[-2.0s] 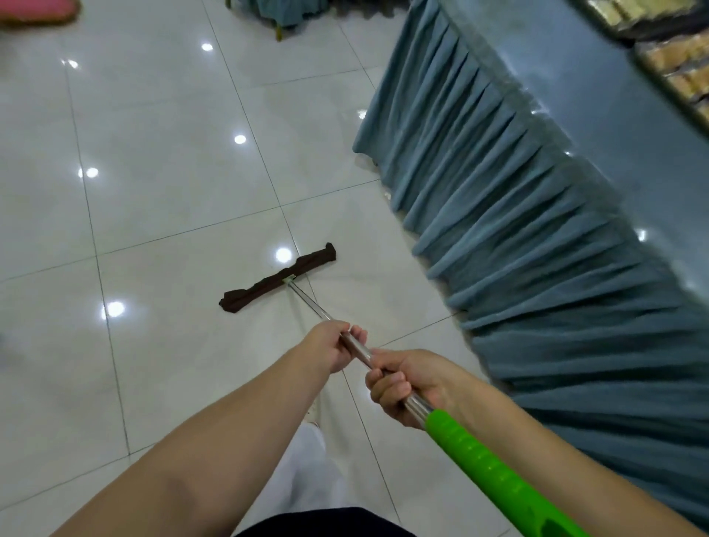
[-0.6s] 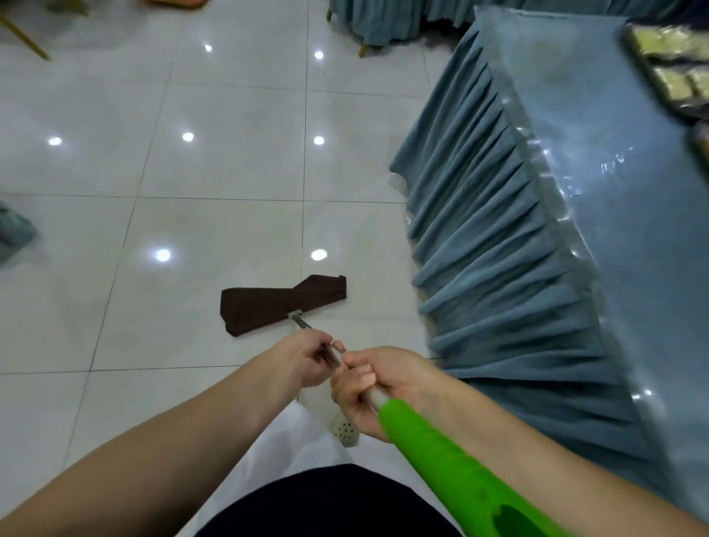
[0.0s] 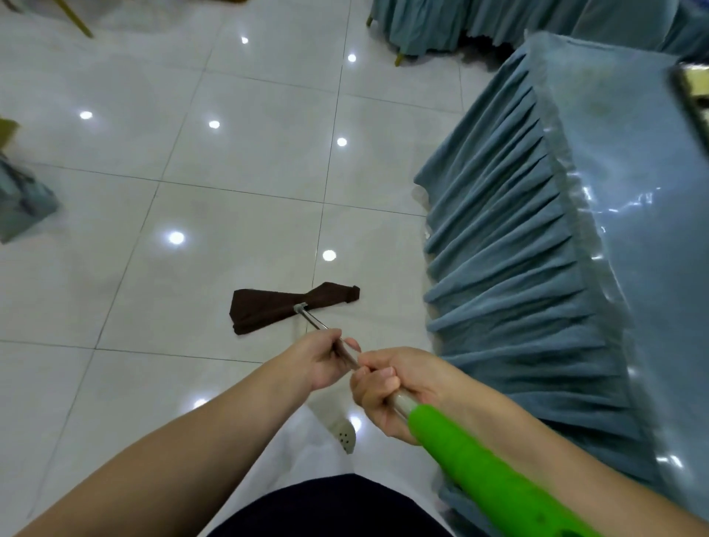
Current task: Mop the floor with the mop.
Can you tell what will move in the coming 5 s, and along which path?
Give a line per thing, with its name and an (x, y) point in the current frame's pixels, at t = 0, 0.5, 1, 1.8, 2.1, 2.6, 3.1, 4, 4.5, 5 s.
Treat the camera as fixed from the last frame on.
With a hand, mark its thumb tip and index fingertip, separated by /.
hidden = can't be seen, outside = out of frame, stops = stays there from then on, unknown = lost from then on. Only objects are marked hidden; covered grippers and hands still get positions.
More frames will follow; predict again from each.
flat mop with green grip and brown cloth: (341, 349) (282, 261) (254, 230) (354, 361) (383, 402) (352, 421) (239, 297) (149, 185) (145, 118) (118, 114)
left hand: (342, 331)/(347, 337) (289, 259)/(292, 260) (259, 231)/(260, 229) (350, 343)/(356, 346) (405, 409)/(418, 415) (379, 411)/(392, 416) (269, 300)/(279, 304) (181, 200)/(188, 194) (159, 140)/(159, 132) (128, 136)/(128, 128)
right hand: (355, 360)/(363, 353) (282, 264)/(289, 258) (250, 230)/(250, 219) (371, 377)/(369, 378) unknown

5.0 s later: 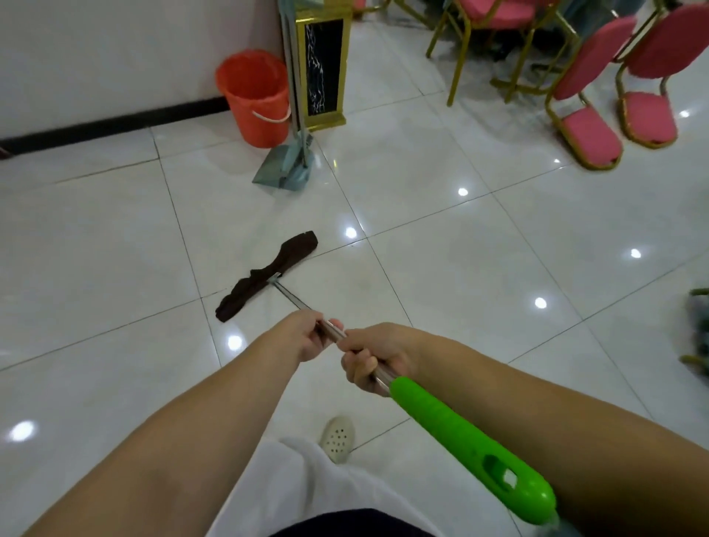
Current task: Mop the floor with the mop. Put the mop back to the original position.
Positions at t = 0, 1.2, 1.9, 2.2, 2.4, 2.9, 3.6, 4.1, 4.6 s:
flat mop with green grip and brown cloth: (326, 326) outside outside outside outside outside outside outside outside
left hand: (324, 319)/(328, 322) (47, 214)/(28, 198) outside outside outside outside outside outside outside
right hand: (341, 352)/(341, 332) outside outside outside outside outside outside outside outside

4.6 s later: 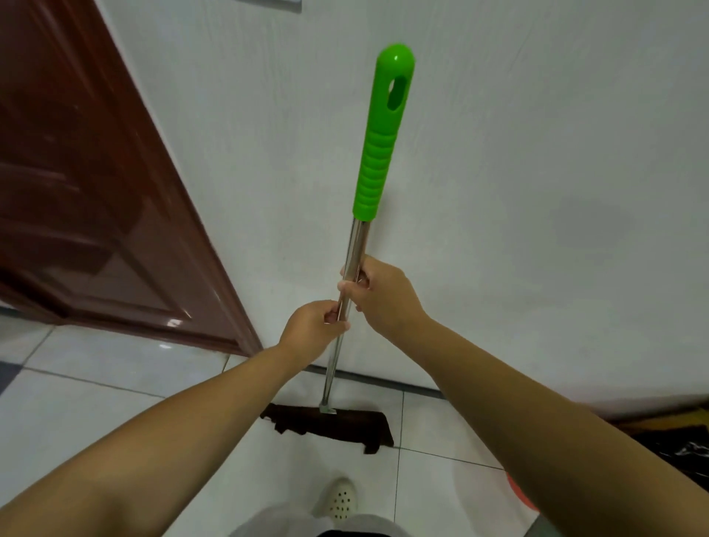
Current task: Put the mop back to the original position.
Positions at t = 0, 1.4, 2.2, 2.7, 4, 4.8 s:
flat mop with green grip and brown cloth: (350, 277) (368, 288) (309, 352) stops
gray-green long-handled dustpan: (541, 528) (541, 528) (541, 528) (541, 528) (541, 528) outside
left hand: (345, 322)/(339, 327) (310, 306)/(315, 300) (453, 434)/(459, 432) outside outside outside
right hand: (342, 280)/(346, 279) (336, 278)/(348, 264) (483, 476)/(485, 459) outside outside outside

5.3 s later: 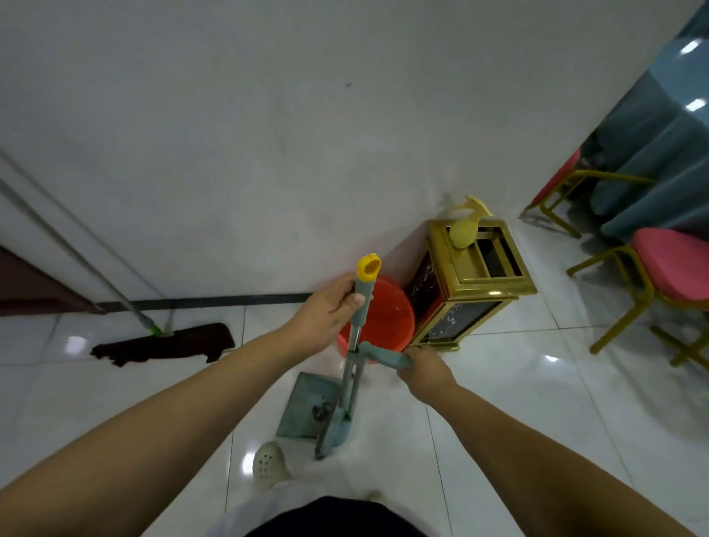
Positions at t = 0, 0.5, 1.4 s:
broom with yellow-tipped handle: (352, 352) (262, 288) (271, 244)
gray-green long-handled dustpan: (317, 406) (226, 329) (264, 277)
left hand: (362, 295)/(371, 290) (230, 222)/(236, 212) (245, 176)/(249, 172)
right hand: (398, 367)/(400, 360) (307, 292)/(309, 289) (314, 250)/(314, 246)

